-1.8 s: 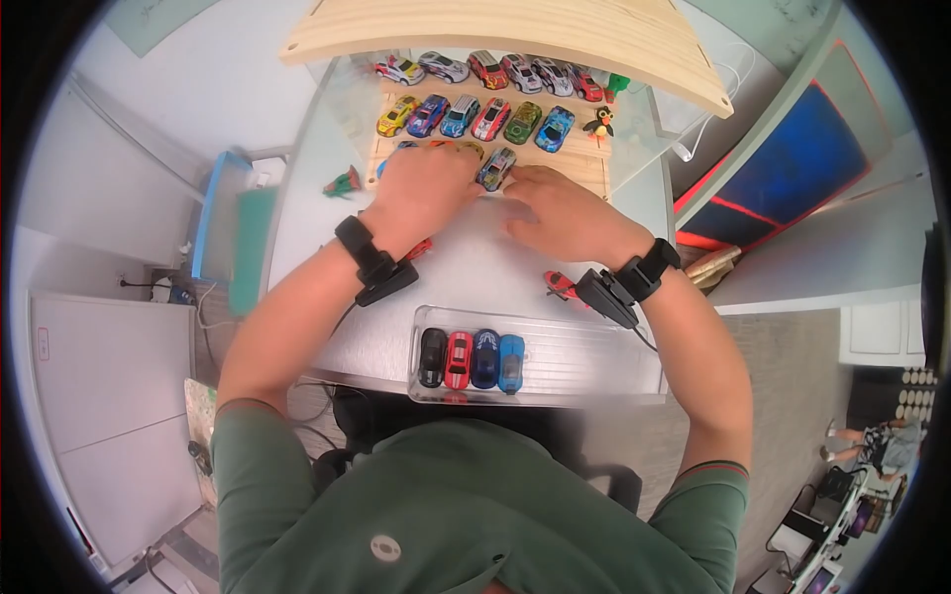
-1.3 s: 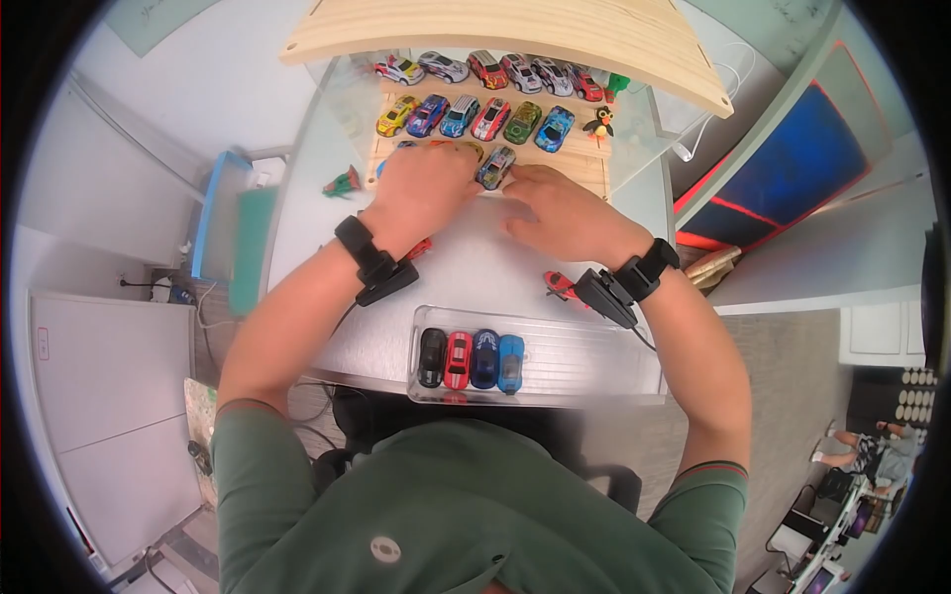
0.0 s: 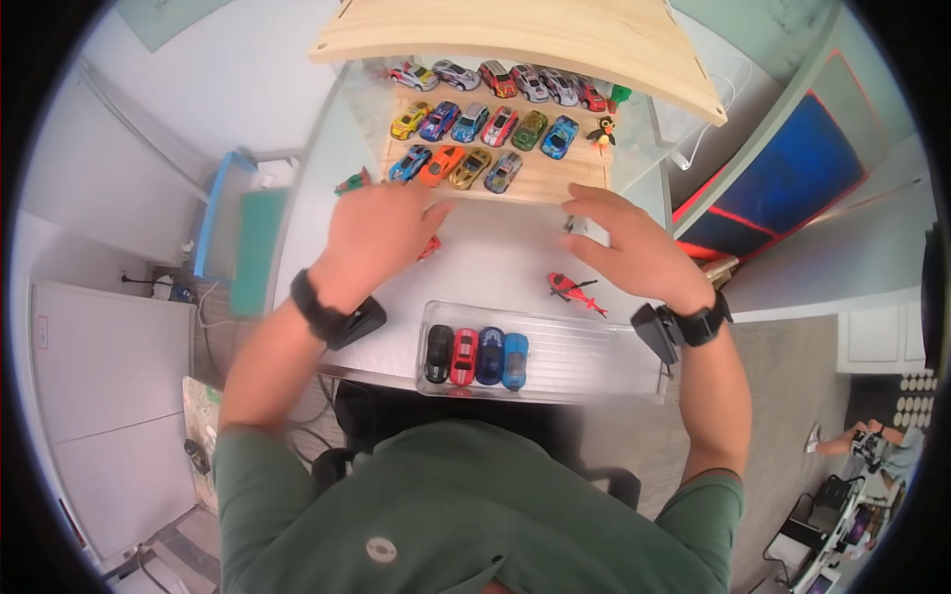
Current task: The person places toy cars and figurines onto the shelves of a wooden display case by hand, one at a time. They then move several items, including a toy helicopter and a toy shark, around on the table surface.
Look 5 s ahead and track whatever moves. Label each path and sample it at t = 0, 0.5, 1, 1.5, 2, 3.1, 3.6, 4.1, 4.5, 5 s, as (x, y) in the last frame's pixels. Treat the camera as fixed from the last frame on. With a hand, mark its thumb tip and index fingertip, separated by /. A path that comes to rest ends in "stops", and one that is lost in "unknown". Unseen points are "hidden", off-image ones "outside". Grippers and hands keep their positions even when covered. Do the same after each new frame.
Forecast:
red toy helicopter: (566, 287) (566, 287) (566, 287) (559, 289) (566, 234) (533, 225) (540, 229) (557, 261) (566, 253) (595, 246)
left hand: (443, 210)/(409, 216) (384, 280)/(356, 298) (426, 327)/(437, 298) (434, 328)/(439, 299) (435, 327)/(438, 299) (546, 275)/(536, 264) (529, 261)/(514, 271) (522, 272)/(513, 260) (536, 261)/(525, 256) (571, 245)/(551, 257)
right hand: (570, 244)/(569, 210) (623, 291)/(620, 268) (618, 300)/(612, 291) (590, 314)/(599, 309) (600, 259)/(600, 259) (542, 276)/(543, 279) (518, 300)/(502, 290) (586, 287)/(588, 252) (578, 292)/(578, 257) (597, 256)/(604, 245)

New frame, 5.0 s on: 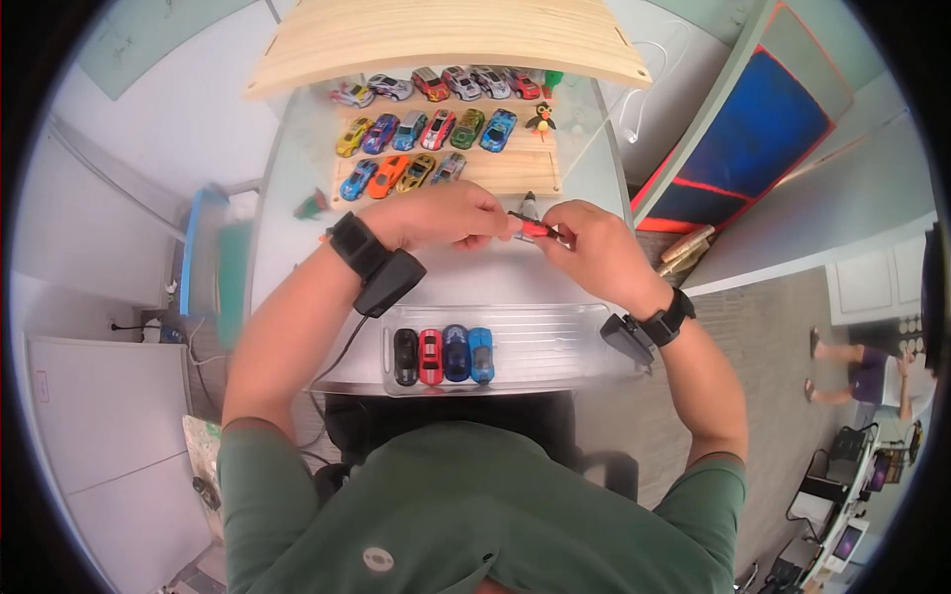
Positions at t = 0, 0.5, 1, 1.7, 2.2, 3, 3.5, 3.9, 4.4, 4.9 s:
red toy helicopter: (541, 230) (560, 202) (531, 180) stops
left hand: (516, 233)/(500, 248) (509, 250)/(538, 227) (497, 258)/(521, 227) (512, 234)/(510, 184) (513, 237)/(511, 187) (517, 235)/(510, 187) (518, 235)/(511, 188) (512, 238)/(504, 196) (423, 250)/(424, 225) (372, 287)/(375, 271)
right hand: (544, 240)/(551, 228) (574, 216)/(584, 210) (546, 189)/(558, 188) (542, 187)/(556, 185) (559, 195)/(562, 183) (562, 220)/(552, 193) (559, 223)/(551, 193) (564, 230)/(560, 203) (593, 254)/(587, 240) (589, 242)/(586, 229)

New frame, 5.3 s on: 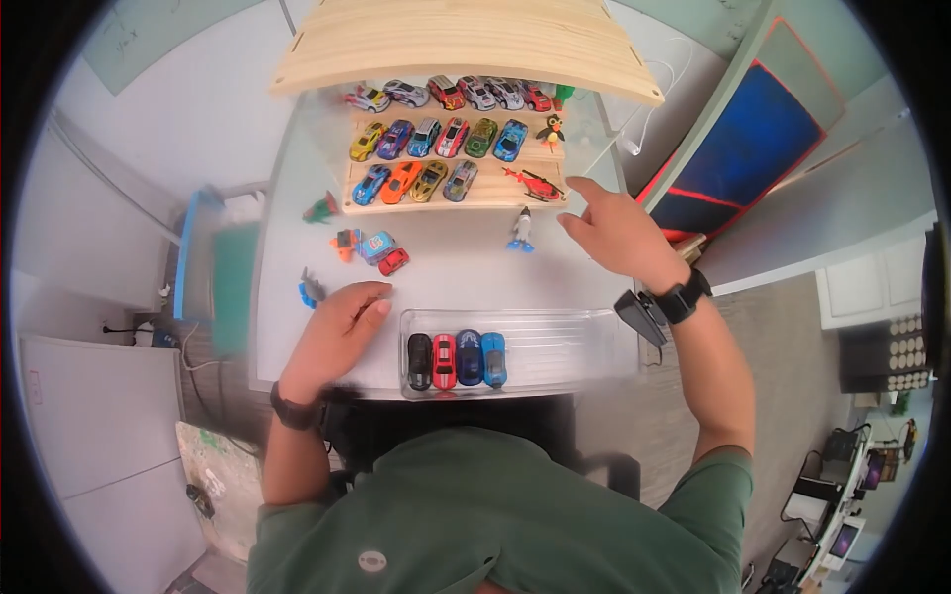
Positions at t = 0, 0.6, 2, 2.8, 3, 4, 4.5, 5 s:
red toy helicopter: (538, 186) (531, 182) (521, 197) (522, 199) (524, 197) (528, 189) stops
left hand: (382, 305)/(386, 291) (378, 310)/(382, 292) (526, 235)/(502, 184) (532, 229)/(528, 217) (536, 226)/(529, 212) (529, 204)/(514, 208) (529, 200)/(513, 201) (525, 198)/(508, 197)
right hand: (568, 220)/(575, 192) (545, 193)/(553, 188) (521, 202)/(542, 220) (537, 202)/(544, 213) (541, 198)/(548, 208) (542, 189)/(554, 198) (565, 228)/(568, 213) (577, 237)/(579, 220)

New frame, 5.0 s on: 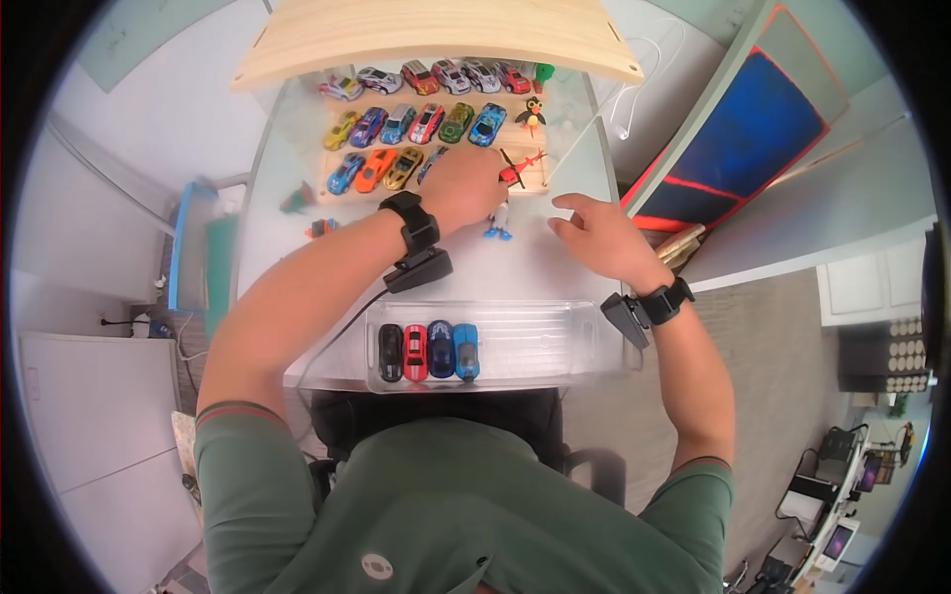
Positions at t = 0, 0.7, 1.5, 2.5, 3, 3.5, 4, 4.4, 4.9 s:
left hand: (502, 185)/(486, 183) (497, 182)/(480, 181) (495, 186)/(481, 180) (424, 214)/(413, 212) (330, 292)/(329, 297) (333, 299)/(332, 304) stops
right hand: (556, 225)/(560, 207) (598, 257)/(596, 244) (604, 253)/(599, 245) (605, 255)/(601, 248) (584, 251)/(580, 231) (528, 219)/(524, 191) (511, 223)/(506, 194) (520, 217)/(514, 189) (518, 217)/(510, 188)

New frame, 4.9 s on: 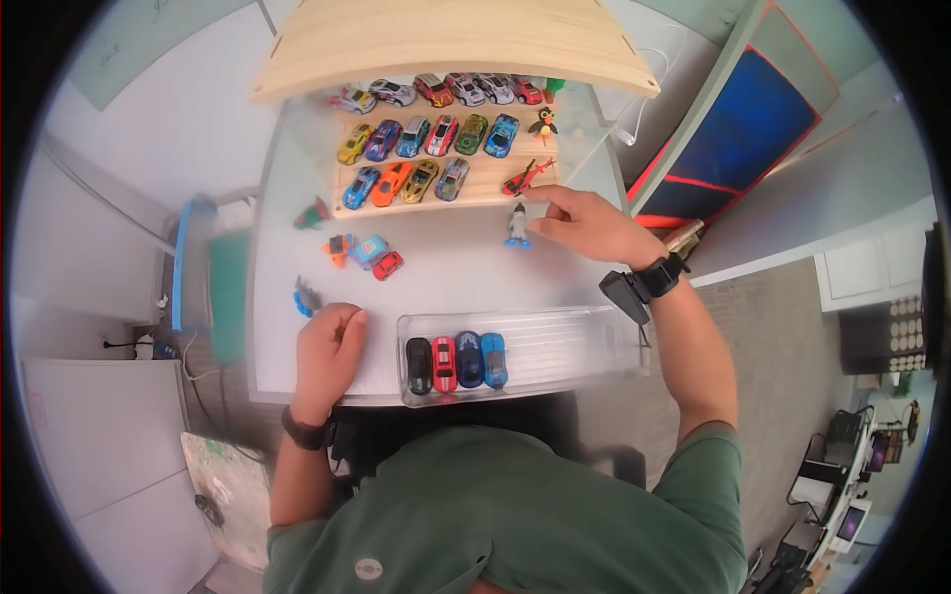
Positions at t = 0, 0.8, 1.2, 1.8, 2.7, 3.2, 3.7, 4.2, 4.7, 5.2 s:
small light blue rounded toy car: (370, 251) (370, 251) (370, 251) (370, 251) (370, 251) (370, 251) (371, 248) (463, 201) (486, 184) (486, 178)
left hand: (361, 316)/(358, 318) (364, 316)/(360, 320) (365, 317)/(362, 319) (365, 318)/(362, 318) (350, 297)/(345, 283) (307, 303)/(299, 285) (367, 264)/(359, 244) (458, 219)/(437, 205) (488, 202)/(465, 187) (488, 202)/(464, 179)
right hand: (538, 227)/(528, 198) (620, 283)/(609, 277) (608, 285)/(602, 286) stops

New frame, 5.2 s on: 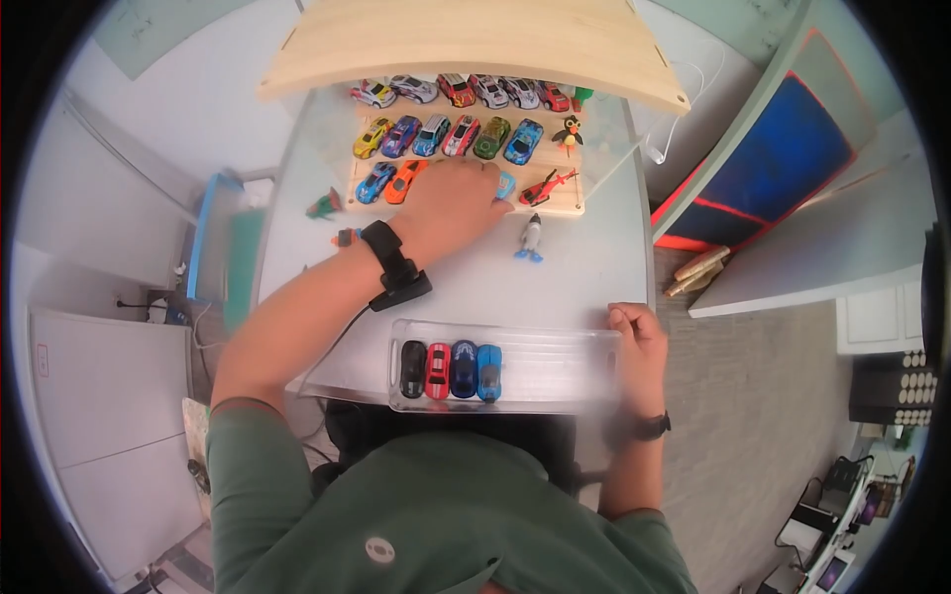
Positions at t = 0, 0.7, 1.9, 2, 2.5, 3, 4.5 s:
left hand: (502, 209)/(481, 183) (490, 209)/(497, 184) (485, 204)/(497, 179) (481, 206)/(492, 179) (359, 274)/(356, 253) (371, 386)/(353, 350) (398, 440)/(392, 427)
right hand: (612, 315)/(611, 313) (613, 313)/(611, 312) (610, 317)/(610, 312) (610, 316)/(610, 311) (613, 312)/(611, 309) (615, 310)/(611, 307) (501, 473)/(508, 465)

